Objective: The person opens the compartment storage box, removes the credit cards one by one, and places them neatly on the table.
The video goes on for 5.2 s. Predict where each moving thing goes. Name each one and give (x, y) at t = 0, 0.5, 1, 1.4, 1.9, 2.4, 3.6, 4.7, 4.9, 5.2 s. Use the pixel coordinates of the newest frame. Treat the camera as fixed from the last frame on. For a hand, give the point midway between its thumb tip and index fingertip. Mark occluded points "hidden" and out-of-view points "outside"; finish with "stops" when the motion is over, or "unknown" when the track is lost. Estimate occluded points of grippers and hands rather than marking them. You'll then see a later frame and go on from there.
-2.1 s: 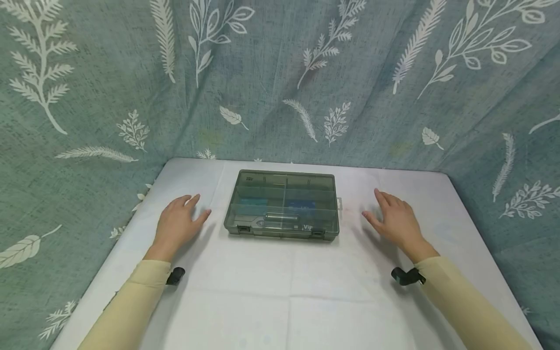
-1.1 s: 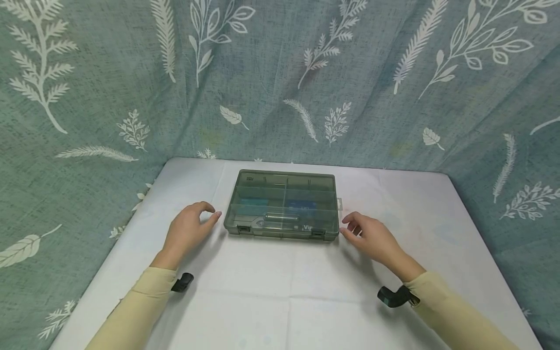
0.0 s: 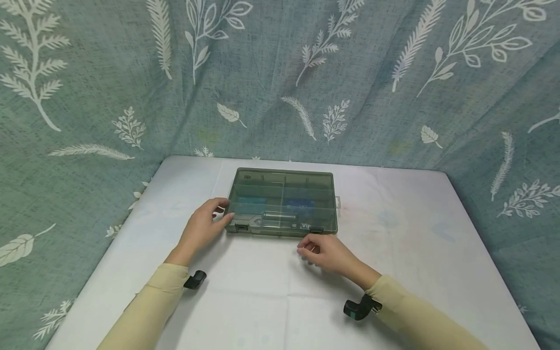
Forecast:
right hand: (287, 251) (269, 250) (253, 245) (243, 242) (237, 239) (232, 236) (229, 228) (229, 236) stops

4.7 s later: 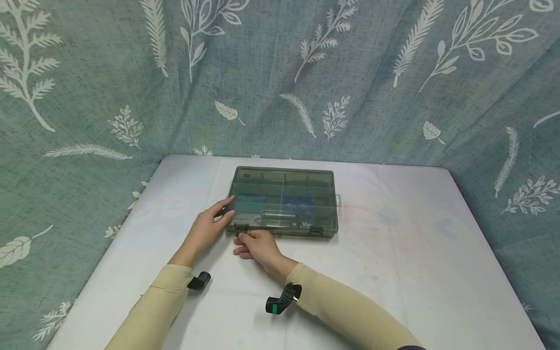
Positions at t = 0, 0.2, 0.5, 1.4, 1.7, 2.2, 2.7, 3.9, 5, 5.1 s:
right hand: (228, 236) (229, 236) (232, 235) (250, 235) (258, 235) (273, 236) (286, 237) (297, 235) (302, 239) (304, 240)

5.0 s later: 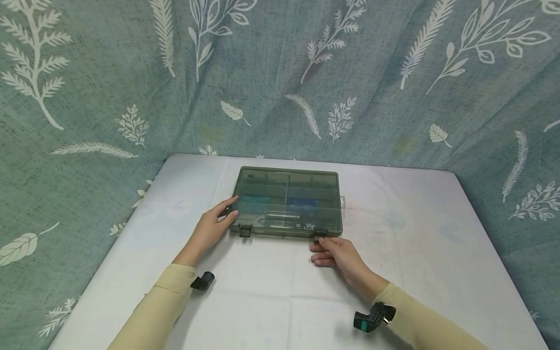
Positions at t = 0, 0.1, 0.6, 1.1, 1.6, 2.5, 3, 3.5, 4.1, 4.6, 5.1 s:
translucent green compartment storage box: (287, 202) (287, 202) (287, 203) (287, 202) (287, 202) (287, 202) (287, 202) (287, 206) (285, 214) (283, 227) (283, 229)
right hand: (306, 241) (308, 241) (320, 242) (332, 229) (328, 221) (325, 223) (326, 222) (328, 221) (335, 212) (339, 202) (339, 194)

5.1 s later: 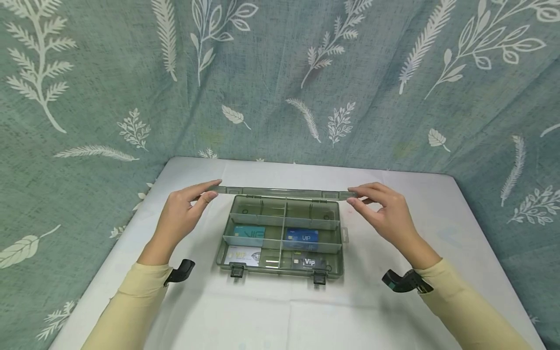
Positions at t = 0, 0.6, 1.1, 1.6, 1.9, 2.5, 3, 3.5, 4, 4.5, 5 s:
translucent green compartment storage box: (283, 231) (282, 227) (282, 224) (282, 219) (282, 216) (283, 213) (282, 214) (282, 217) (281, 222) (281, 225) (281, 227)
left hand: (208, 187) (209, 169) (213, 163) (214, 152) (214, 150) (220, 157) (222, 166) (224, 180) (225, 187) stops
right hand: (339, 197) (337, 180) (338, 168) (338, 158) (338, 159) (334, 173) (329, 180) (325, 187) (324, 194) (323, 199) (323, 200)

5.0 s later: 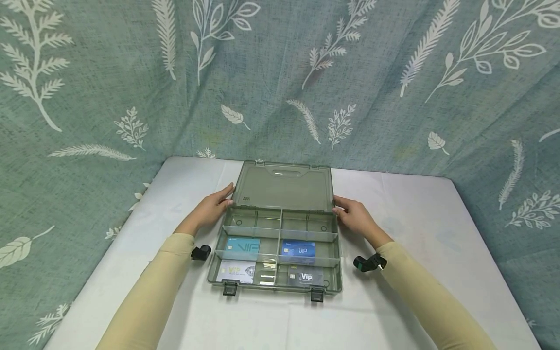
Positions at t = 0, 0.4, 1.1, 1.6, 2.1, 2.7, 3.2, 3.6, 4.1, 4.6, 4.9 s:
left hand: (223, 191) (223, 192) (221, 199) (219, 206) (219, 215) (219, 232) (217, 235) unknown
right hand: (322, 202) (323, 202) (325, 206) (327, 211) (328, 221) (323, 231) (316, 237) (313, 237) (308, 240) (302, 240) (300, 241)

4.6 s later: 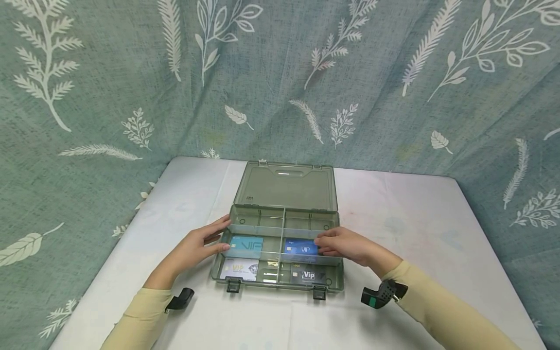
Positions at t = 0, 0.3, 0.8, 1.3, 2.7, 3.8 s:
dark blue VIP card: (302, 250) (299, 250) (298, 249) (297, 245) (292, 242) (297, 243)
right hand: (304, 238) (302, 239) (304, 237) (303, 231) (282, 234) (295, 235)

